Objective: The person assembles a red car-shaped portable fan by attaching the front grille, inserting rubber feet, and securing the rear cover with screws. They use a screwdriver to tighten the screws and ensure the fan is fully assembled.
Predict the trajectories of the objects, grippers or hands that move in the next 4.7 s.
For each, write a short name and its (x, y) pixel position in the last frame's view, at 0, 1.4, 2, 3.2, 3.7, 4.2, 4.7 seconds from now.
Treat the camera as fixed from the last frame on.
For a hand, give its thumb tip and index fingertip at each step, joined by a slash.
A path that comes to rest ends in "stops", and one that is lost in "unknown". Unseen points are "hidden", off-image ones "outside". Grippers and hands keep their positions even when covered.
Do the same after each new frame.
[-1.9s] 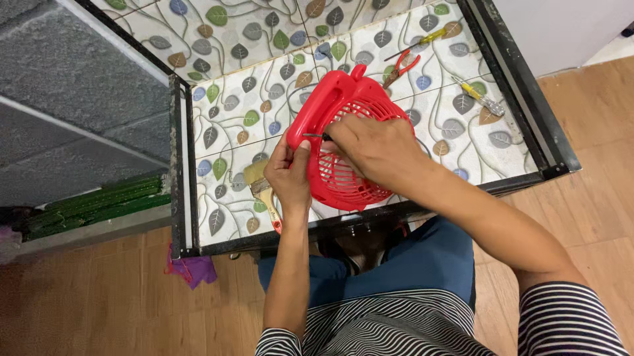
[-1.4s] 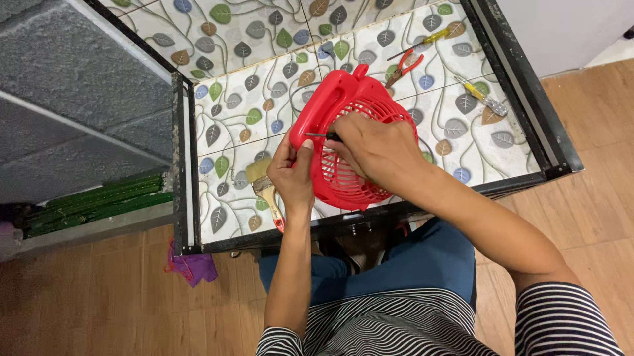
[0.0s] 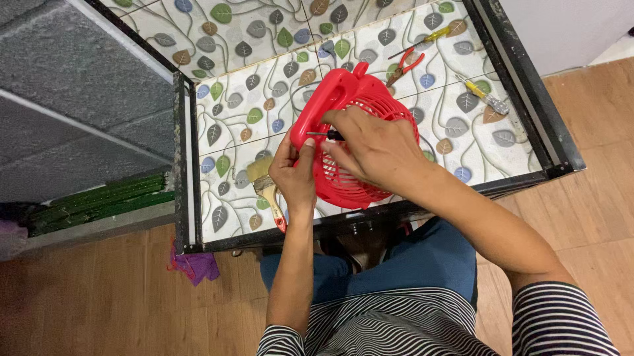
black-handled screwdriver: (331, 134) (338, 137) (352, 140) (333, 139) stops
left hand: (310, 141)/(298, 123) (321, 142)/(306, 122) (325, 145)/(307, 123) (314, 143)/(301, 124) stops
right hand: (328, 149)/(340, 128) (355, 150)/(346, 133) (353, 152)/(351, 128) (349, 151)/(343, 138) (352, 155)/(339, 141) (357, 162)/(340, 142) (354, 160)/(335, 140)

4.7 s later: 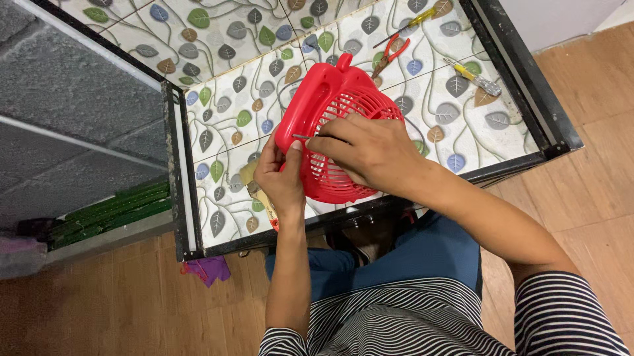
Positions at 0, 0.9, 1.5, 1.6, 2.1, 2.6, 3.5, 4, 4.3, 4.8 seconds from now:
red portable fan: (341, 132) (343, 132) (339, 134) (339, 135) (334, 132) (327, 104) (341, 115) (334, 126) (337, 131) (342, 134)
black-handled screwdriver: (309, 137) (309, 139) (317, 135) (316, 136) (342, 103) (365, 131) (434, 109) (429, 130) (427, 130) (433, 130)
left hand: (296, 143)/(282, 125) (297, 142)/(283, 124) (292, 144)/(279, 126) (291, 145)/(279, 127) (288, 145)/(274, 127) (328, 132)/(305, 108) (304, 134)/(283, 113) (276, 144)/(271, 126) (277, 149)/(273, 133) (281, 152)/(280, 137)
right hand: (336, 159)/(311, 141) (334, 160)/(306, 142) (323, 146)/(324, 134) (324, 144)/(325, 134) (360, 115)/(344, 96) (381, 115)/(359, 132) (431, 122)/(426, 114) (426, 132)/(436, 123) (425, 133)/(439, 124) (480, 124)/(470, 116)

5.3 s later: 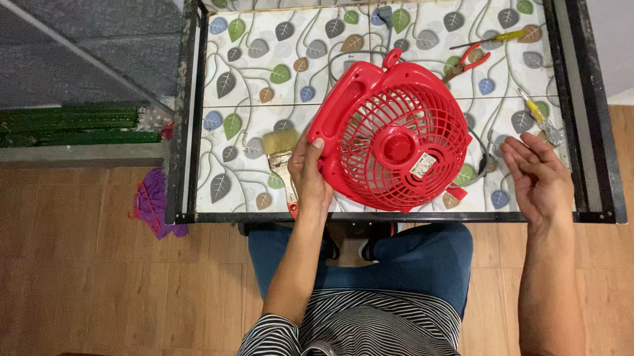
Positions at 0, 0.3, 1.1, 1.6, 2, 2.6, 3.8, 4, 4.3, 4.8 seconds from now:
red portable fan: (390, 136) (387, 137) (371, 139) (377, 140) (382, 146) (388, 141) (411, 124) (412, 124) (411, 121) (405, 116)
left hand: (319, 141)/(317, 121) (318, 145)/(317, 128) (319, 145)/(319, 131) (323, 142)/(323, 130) (332, 151)/(334, 143) (344, 179)/(339, 170) (388, 177)/(393, 184) (389, 179)/(394, 185) (387, 180)/(392, 185) (379, 178)/(381, 185)
right hand: (527, 159)/(524, 137) (535, 128)/(535, 100) (308, 107)/(288, 101) (309, 118)/(305, 116) (322, 123)/(315, 113) (400, 138)/(400, 133) (420, 187)/(418, 180) (415, 191)/(413, 183) (412, 194)/(411, 182) (464, 180)/(466, 174)

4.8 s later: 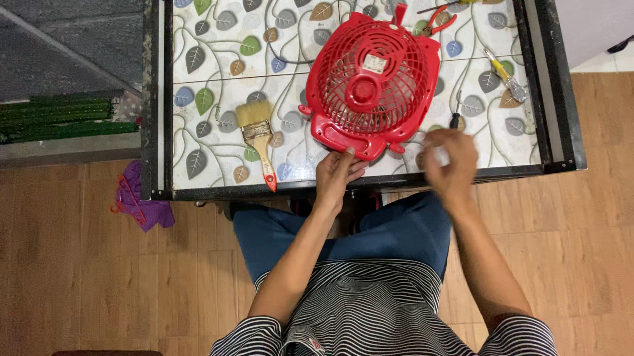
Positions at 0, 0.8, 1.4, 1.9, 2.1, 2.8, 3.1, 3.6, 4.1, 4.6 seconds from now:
black-handled screwdriver: (456, 115) (412, 156) (385, 153) (377, 156) hidden hidden hidden hidden hidden hidden
right hand: (428, 144)/(429, 138) (419, 158)/(419, 147) (386, 158)/(385, 145) (381, 160)/(377, 148) (390, 169)/(374, 148) (400, 175)/(371, 152) (383, 165)/(372, 147) (366, 151)/(395, 150) (388, 167)/(382, 150) (372, 158)/(400, 162)

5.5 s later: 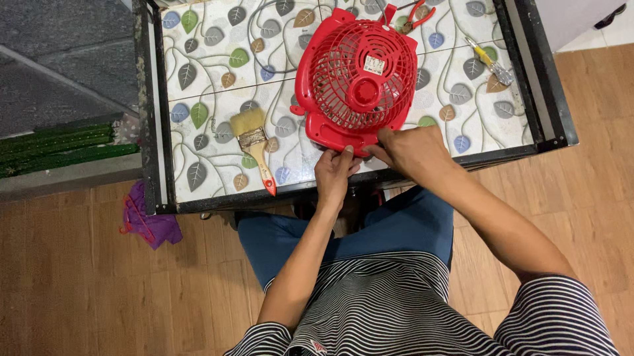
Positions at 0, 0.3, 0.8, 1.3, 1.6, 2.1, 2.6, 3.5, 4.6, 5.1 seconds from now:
black-handled screwdriver: hidden hidden hidden (407, 133) (411, 140) (403, 140) (434, 151) (393, 152) (372, 129) (372, 130)
left hand: (349, 148)/(351, 149) (349, 148)/(352, 149) (350, 148)/(353, 149) (352, 147)/(350, 149) (356, 145)/(352, 150) (343, 143)/(345, 145) (226, 144)/(223, 138) (312, 113)/(308, 109) (323, 127)/(327, 130) (336, 147)/(338, 143)
right hand: (368, 150)/(392, 145) (373, 156)/(384, 143) (363, 152)/(395, 152) (409, 131)/(409, 131) (423, 140)/(414, 138) (410, 147)/(404, 134) (444, 154)/(433, 142) (395, 159)/(395, 149) (371, 137)/(374, 125) (366, 137)/(364, 117)

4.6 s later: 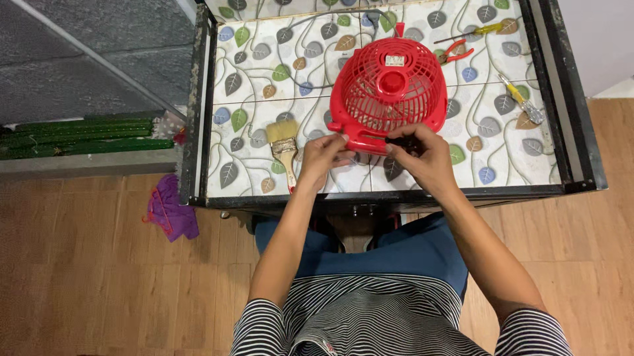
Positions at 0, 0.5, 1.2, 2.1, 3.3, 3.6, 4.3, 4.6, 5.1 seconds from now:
black-handled screwdriver: (391, 140) (391, 141) (380, 151) hidden hidden hidden hidden hidden hidden
left hand: (344, 136)/(347, 140) (354, 157)/(356, 153) stops
right hand: (389, 148)/(393, 137) (384, 147)/(384, 129) (378, 161)/(371, 142) (382, 167)/(369, 155) (374, 166)/(369, 151) (375, 167)/(370, 156) (378, 167)/(372, 156) (377, 167)/(373, 159) (371, 161)/(372, 154)

